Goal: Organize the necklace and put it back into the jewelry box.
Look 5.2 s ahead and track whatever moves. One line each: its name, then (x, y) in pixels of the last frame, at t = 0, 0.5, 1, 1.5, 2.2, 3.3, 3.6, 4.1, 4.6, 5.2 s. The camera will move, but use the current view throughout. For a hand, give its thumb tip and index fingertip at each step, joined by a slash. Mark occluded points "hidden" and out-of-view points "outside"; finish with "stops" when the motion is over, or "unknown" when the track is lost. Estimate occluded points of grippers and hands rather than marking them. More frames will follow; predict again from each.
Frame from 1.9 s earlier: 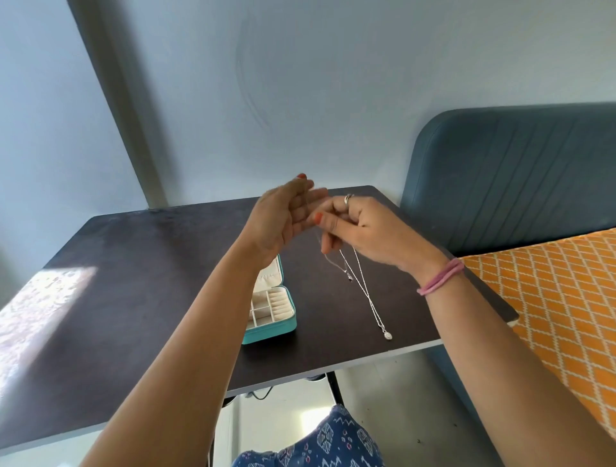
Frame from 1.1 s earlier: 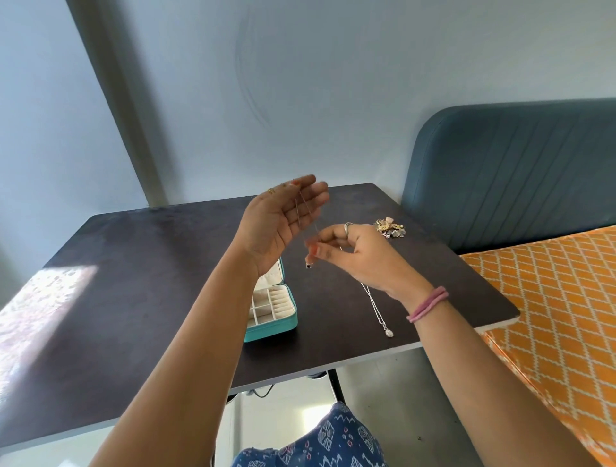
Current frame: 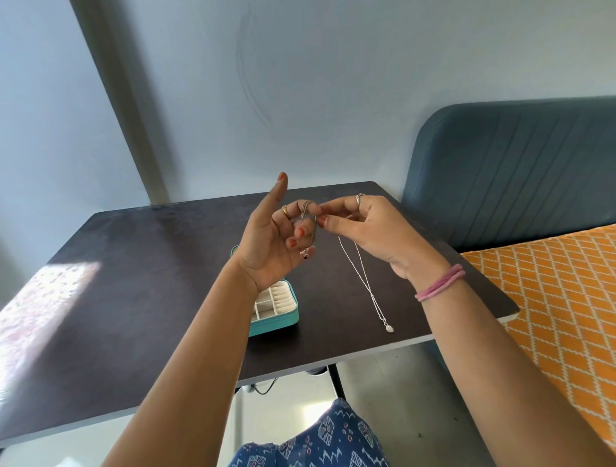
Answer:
thin silver necklace with small dark pendant: (308, 223) (306, 226) (301, 207) (287, 212) (275, 238) (263, 260) (262, 261) (261, 262) (261, 265) (260, 271)
teal jewelry box: (273, 300) (273, 300) (273, 300) (273, 300) (264, 292) (253, 292) (251, 291) (245, 291) stops
left hand: (288, 177)/(319, 214) (282, 186)/(306, 219) (296, 214)/(295, 195) (273, 222)/(269, 209) (228, 263)/(215, 269) (235, 271)/(231, 261) (235, 271)/(231, 260) (234, 272)/(230, 259) stops
right hand: (318, 217)/(312, 211) (309, 214)/(308, 215) (300, 192)/(301, 193) (281, 191)/(283, 193) (269, 221)/(272, 224) (260, 246)/(264, 243) (258, 245)/(265, 240) (253, 244)/(267, 225) (253, 251)/(259, 228) (279, 283)/(283, 258)

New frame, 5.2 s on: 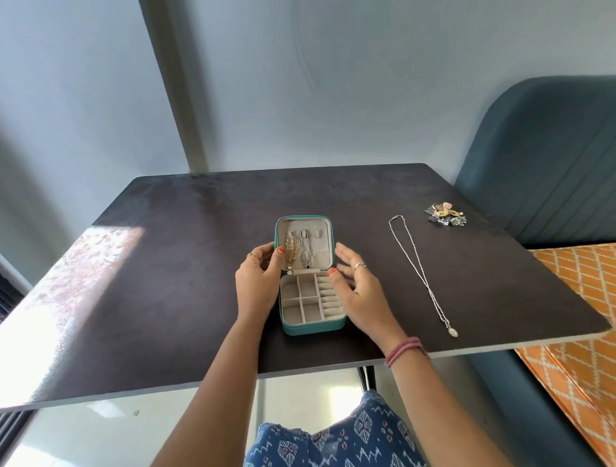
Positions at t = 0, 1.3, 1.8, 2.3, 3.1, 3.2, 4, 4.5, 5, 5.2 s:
silver necklace with white oval pendant: (423, 274) (423, 274) (421, 276) (420, 276) (418, 281) (418, 281) (458, 249) (460, 208) (441, 202) (440, 221)
teal jewelry box: (309, 279) (346, 271) stops
left hand: (278, 248)/(277, 242) (251, 249)/(251, 240) (246, 248)/(250, 241) (352, 207)/(355, 200) (387, 254)/(391, 244) (390, 252)/(393, 242) (444, 120)/(461, 136) (471, 70)/(487, 95) (387, 47)/(405, 35) (428, 69)/(444, 94)
right hand: (330, 269)/(335, 242) (418, 235)/(408, 229) (415, 251)/(409, 248) (422, 243)/(421, 239) (404, 229)/(399, 239) (406, 228)/(397, 235) (451, 134)/(444, 139) (484, 70)/(470, 83) (444, 158)/(418, 171) (454, 111)/(447, 133)

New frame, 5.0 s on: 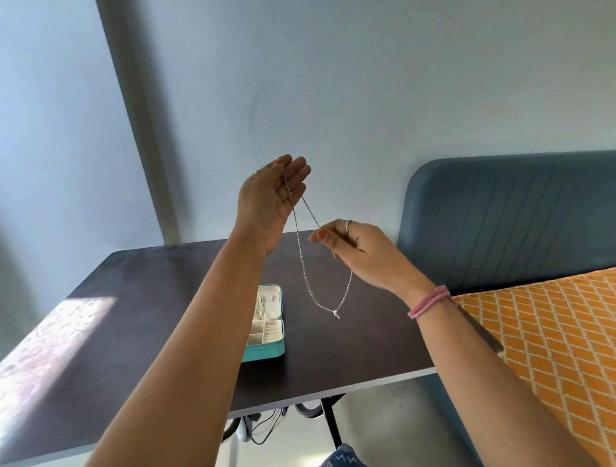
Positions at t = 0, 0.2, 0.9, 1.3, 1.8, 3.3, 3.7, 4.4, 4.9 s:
silver necklace with white oval pendant: (321, 258) (318, 271) (304, 259) (313, 278) (309, 269) (310, 272) (310, 278) (308, 286) (307, 267)
left hand: (281, 167)/(293, 159) (305, 179)/(322, 190) (276, 173)/(305, 188) (286, 196)/(313, 227) (282, 187)/(312, 222) (295, 226)/(330, 271) (277, 232)/(313, 277) (283, 233)/(296, 291) (296, 251)/(310, 251)
right hand: (320, 230)/(309, 238) (317, 203)/(313, 217) (312, 225)/(308, 237) (303, 235)/(306, 245) (315, 241)/(315, 254) (311, 243)/(312, 246) (317, 245)/(308, 251) (309, 276)/(301, 267) (311, 249)/(304, 245)

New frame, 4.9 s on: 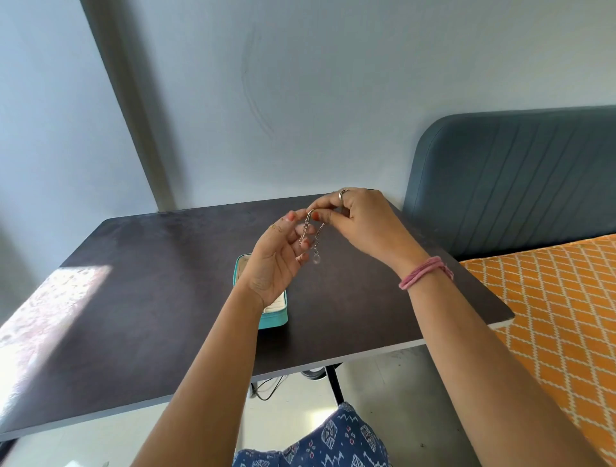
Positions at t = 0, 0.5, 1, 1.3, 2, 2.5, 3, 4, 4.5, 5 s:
silver necklace with white oval pendant: (311, 233) (304, 219) (310, 225) (312, 224) (312, 222) (305, 236) (299, 242) (270, 245) stops
teal jewelry box: (273, 307) (273, 307) (273, 307) (273, 307) (273, 307) (273, 307) (273, 307) (273, 307) (273, 307) (242, 287)
left hand: (298, 215)/(314, 215) (303, 224)/(300, 212) (304, 230)/(299, 213) (305, 211)/(305, 204) (314, 201)/(304, 194) (308, 211)/(309, 208) (301, 216)/(305, 210) (270, 223)/(264, 220) (261, 221)/(261, 213) (238, 256)/(229, 263)
right hand: (315, 212)/(307, 208) (306, 198)/(301, 196) (303, 198)/(301, 197) (313, 186)/(310, 195) (318, 185)/(312, 191) (314, 205)/(311, 199) (303, 220)/(301, 203) (273, 229)/(267, 218) (269, 224)/(263, 218) (268, 224)/(264, 223)

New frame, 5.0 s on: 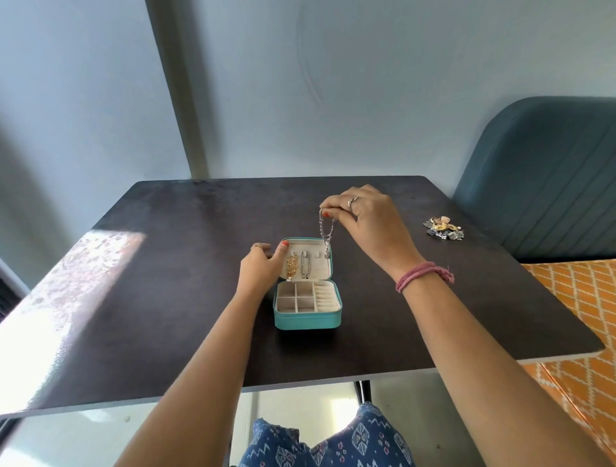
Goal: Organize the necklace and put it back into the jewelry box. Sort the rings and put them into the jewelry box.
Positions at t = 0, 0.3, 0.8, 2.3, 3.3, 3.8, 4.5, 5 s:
silver necklace with white oval pendant: (326, 232) (322, 238) (323, 261) (326, 262) (323, 267) stops
left hand: (284, 241)/(270, 246) (283, 251)/(275, 247) (284, 252)/(276, 242) (285, 253)/(280, 247) (283, 251)/(276, 249) (289, 254)/(278, 249) (370, 210)/(368, 200) (413, 252)/(402, 236)
right hand: (329, 210)/(323, 208) (324, 218)/(318, 215) (325, 243)/(321, 237) (324, 250)/(331, 221) (346, 260)/(348, 246) (353, 267)/(352, 253) (454, 288)/(470, 256) (451, 247)/(474, 227)

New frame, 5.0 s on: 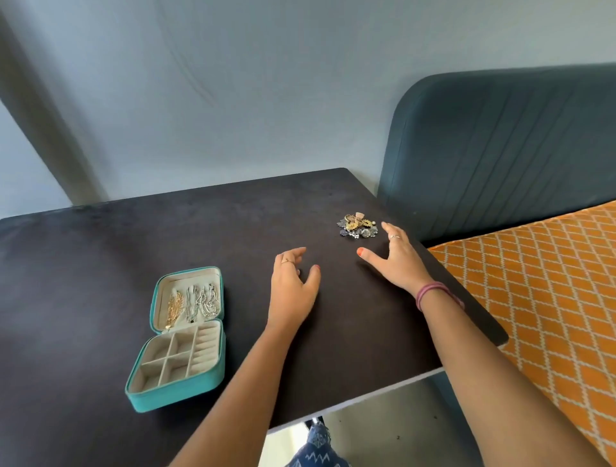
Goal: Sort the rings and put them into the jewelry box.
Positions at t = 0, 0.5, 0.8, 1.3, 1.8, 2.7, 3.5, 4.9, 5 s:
pile of gold and silver rings: (357, 226) (352, 225) (341, 238) (328, 312) (341, 316) (329, 316) stops
gold ring: hidden hidden hidden hidden hidden (351, 324) (252, 299) stops
left hand: (315, 263)/(303, 246) (294, 254)/(279, 238) (294, 252)/(282, 239) (292, 271)/(289, 249) (339, 345)/(325, 300) (286, 361)/(279, 370) (288, 376)/(274, 388) (323, 312)/(316, 299) (323, 312)/(316, 298)
right hand: (359, 250)/(384, 222) (341, 219)/(350, 205) (329, 243)/(333, 223) (311, 328)/(314, 282) (350, 343)/(356, 302) (354, 318)/(357, 318) (249, 298)/(267, 281) (333, 302)/(330, 284) (328, 301)/(328, 289)

